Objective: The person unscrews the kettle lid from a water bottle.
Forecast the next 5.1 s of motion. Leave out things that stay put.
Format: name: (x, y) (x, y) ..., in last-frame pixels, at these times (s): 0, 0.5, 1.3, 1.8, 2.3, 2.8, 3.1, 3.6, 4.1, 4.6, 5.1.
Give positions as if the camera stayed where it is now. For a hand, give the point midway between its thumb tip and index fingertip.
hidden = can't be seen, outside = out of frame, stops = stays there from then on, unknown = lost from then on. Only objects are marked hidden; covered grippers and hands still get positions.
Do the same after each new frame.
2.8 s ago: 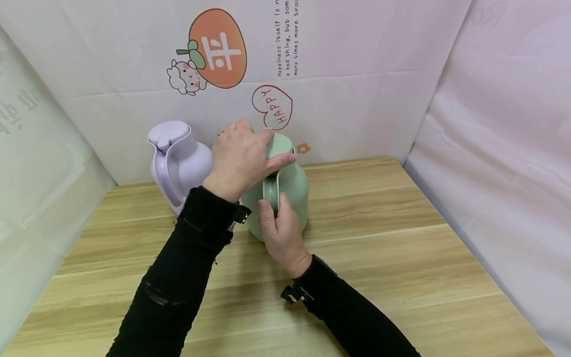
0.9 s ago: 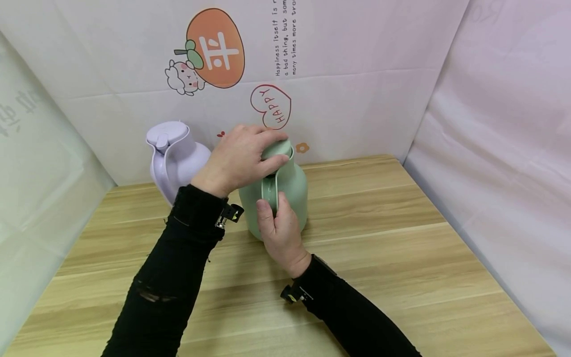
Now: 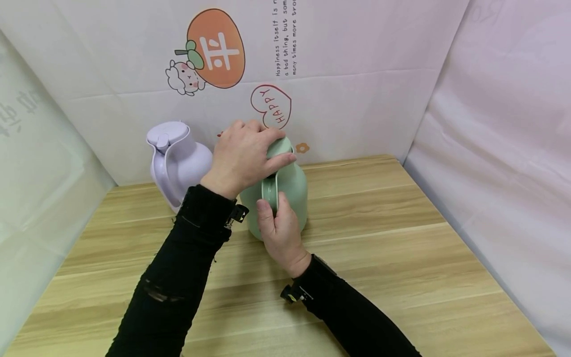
left hand: (294, 148) (293, 148) (292, 149) (289, 148) (286, 149) (281, 153) (283, 152) (290, 144) stops

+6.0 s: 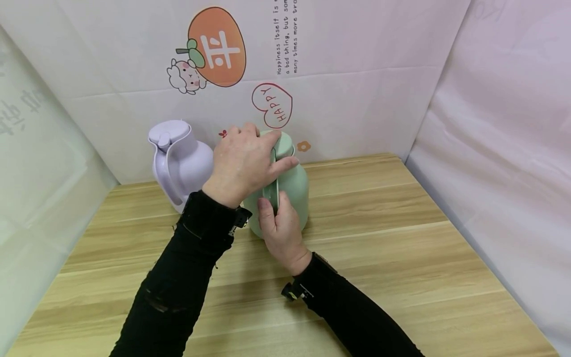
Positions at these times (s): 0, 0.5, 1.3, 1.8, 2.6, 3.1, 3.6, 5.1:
green and white kettle lid: (280, 145) (280, 145) (282, 145) (283, 142) (282, 140) (281, 135) (275, 132) (243, 126)
left hand: (292, 151) (289, 159) (293, 155) (287, 147) (283, 148) (282, 140) (278, 127) (233, 109)

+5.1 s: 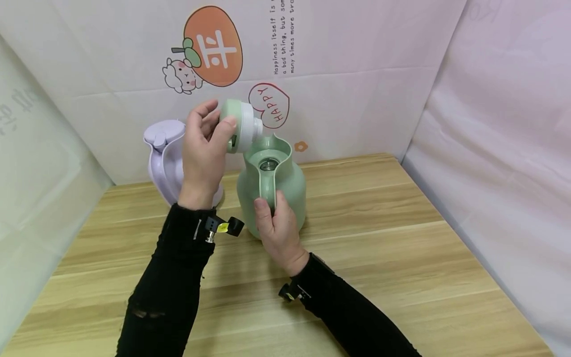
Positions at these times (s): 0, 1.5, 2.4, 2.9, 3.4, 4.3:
green thermos kettle: (273, 185) (272, 185) (272, 184) (273, 183) (277, 179) (288, 174)
green and white kettle lid: (240, 126) (218, 164) (219, 168) (219, 168) (221, 168) (240, 172)
left hand: (230, 109) (207, 156) (211, 160) (211, 161) (217, 163) (236, 172)
right hand: (264, 203) (264, 203) (268, 199) (274, 194) (284, 188) (300, 178)

